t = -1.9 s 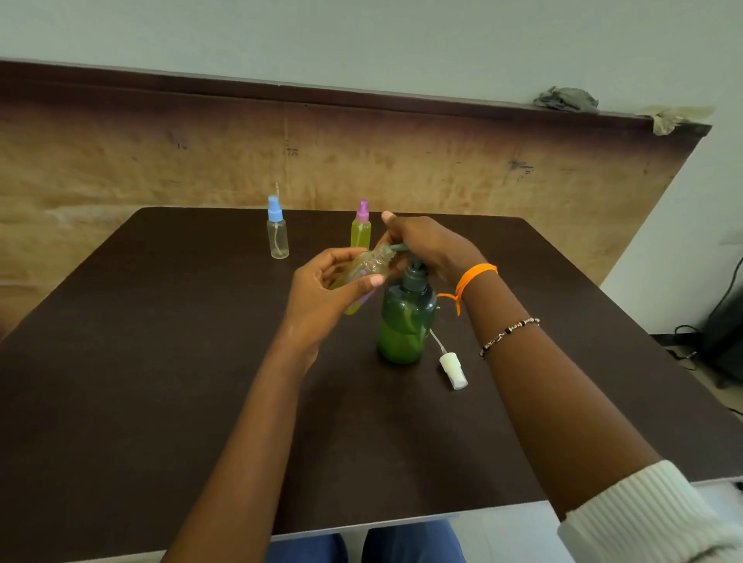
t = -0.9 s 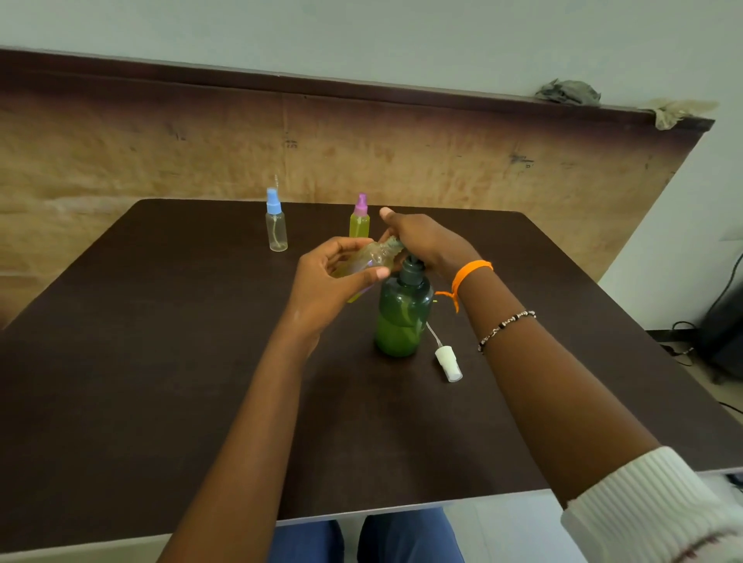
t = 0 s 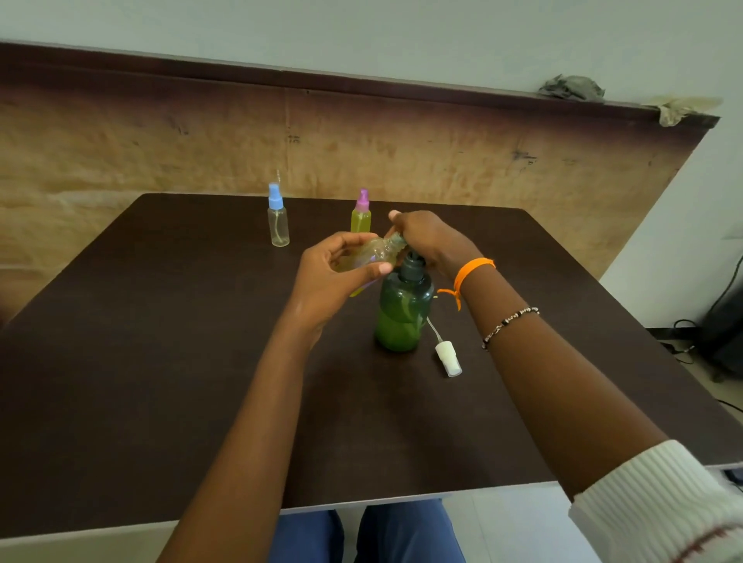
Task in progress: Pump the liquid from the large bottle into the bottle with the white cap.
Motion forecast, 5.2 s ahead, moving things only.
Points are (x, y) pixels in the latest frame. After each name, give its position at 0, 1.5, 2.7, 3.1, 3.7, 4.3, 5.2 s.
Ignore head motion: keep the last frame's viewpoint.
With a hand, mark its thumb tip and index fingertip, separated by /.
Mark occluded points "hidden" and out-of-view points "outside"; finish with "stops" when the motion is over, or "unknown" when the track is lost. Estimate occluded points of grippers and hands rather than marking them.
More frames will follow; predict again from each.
right hand: (390, 211)/(380, 241) (379, 224)/(375, 242) (382, 214)/(376, 239) (376, 223)/(372, 246) (417, 206)/(382, 247) (417, 224)/(395, 259) (420, 229)/(396, 256)

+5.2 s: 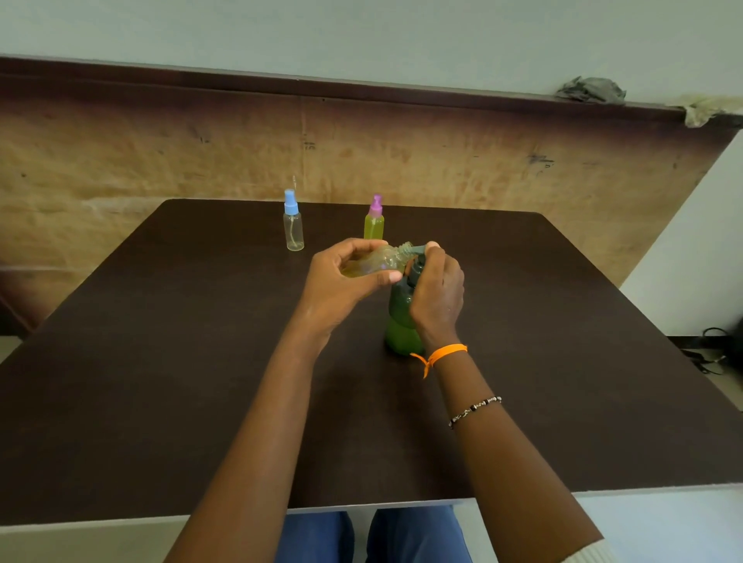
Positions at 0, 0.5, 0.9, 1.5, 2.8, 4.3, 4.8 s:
left hand: (400, 274)/(388, 242) (403, 273)/(388, 241) (404, 274)/(392, 230) (402, 275)/(389, 231) (401, 275)/(388, 231) (397, 270)/(383, 231) (396, 269)/(382, 226)
right hand: (434, 240)/(409, 267) (430, 237)/(405, 268) (431, 235)/(407, 271) (431, 239)/(407, 270) (429, 234)/(404, 271) (423, 229)/(399, 266) (423, 227)/(402, 271)

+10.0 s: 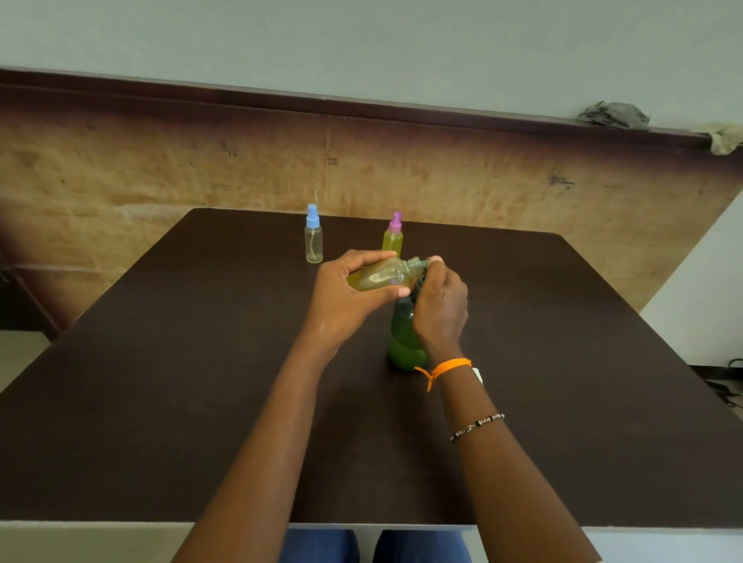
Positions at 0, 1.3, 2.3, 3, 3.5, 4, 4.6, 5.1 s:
right hand: (435, 254)/(415, 285) (432, 251)/(412, 289) (432, 250)/(410, 280) (409, 211)/(396, 250) (401, 195)/(393, 242) (410, 191)/(402, 237) (401, 212)/(403, 249) (407, 215)/(408, 255)

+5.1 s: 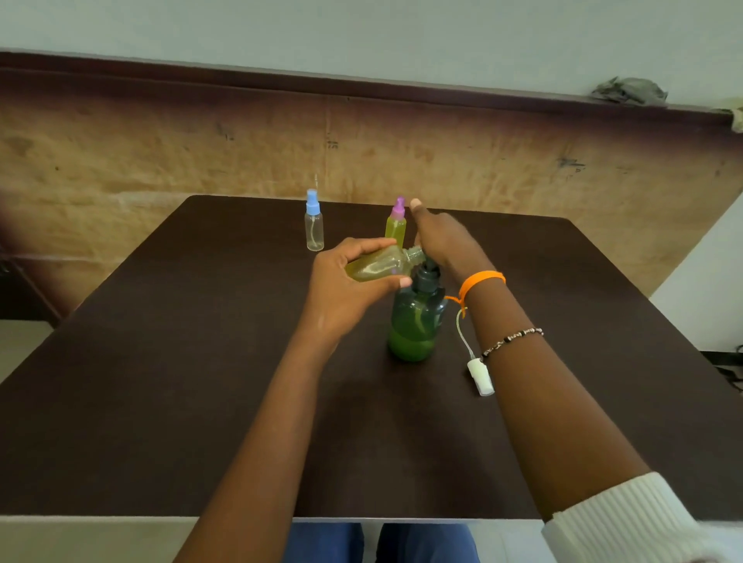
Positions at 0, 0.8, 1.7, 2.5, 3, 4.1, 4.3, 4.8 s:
left hand: (408, 280)/(393, 238) (408, 275)/(390, 233) (409, 275)/(390, 234) (408, 279)/(390, 239) (398, 293)/(392, 241) (398, 286)/(381, 245) stops
right hand: (411, 200)/(412, 242) (400, 184)/(406, 220) (393, 178)/(401, 213) (403, 179)/(398, 225) (403, 182)/(401, 223) (396, 178)/(402, 218) (403, 183)/(401, 225) (403, 186)/(403, 230)

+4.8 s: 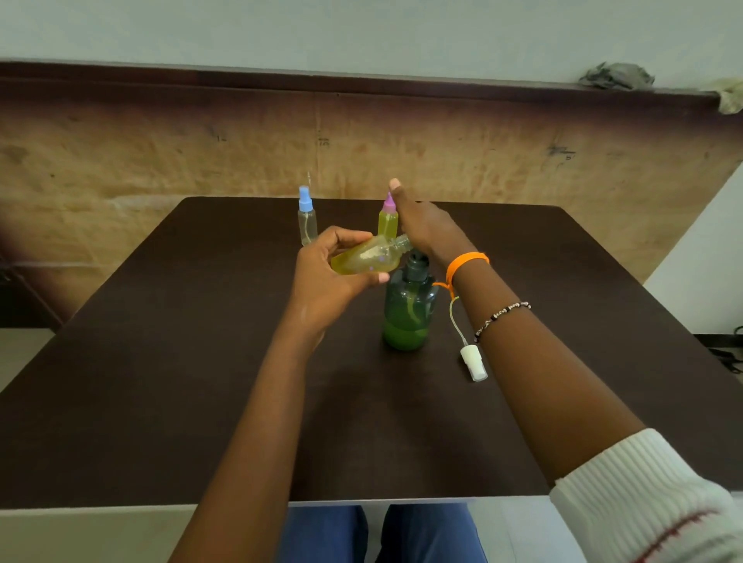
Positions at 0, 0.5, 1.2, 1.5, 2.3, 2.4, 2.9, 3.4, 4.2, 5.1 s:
right hand: (391, 180)/(394, 223) (393, 184)/(397, 223) (381, 187)/(390, 216) (384, 195)/(390, 226) (388, 181)/(394, 210) (392, 188)/(395, 217) (398, 191)/(397, 224) (399, 194)/(400, 223) (398, 186)/(398, 226) (400, 185)/(400, 222)

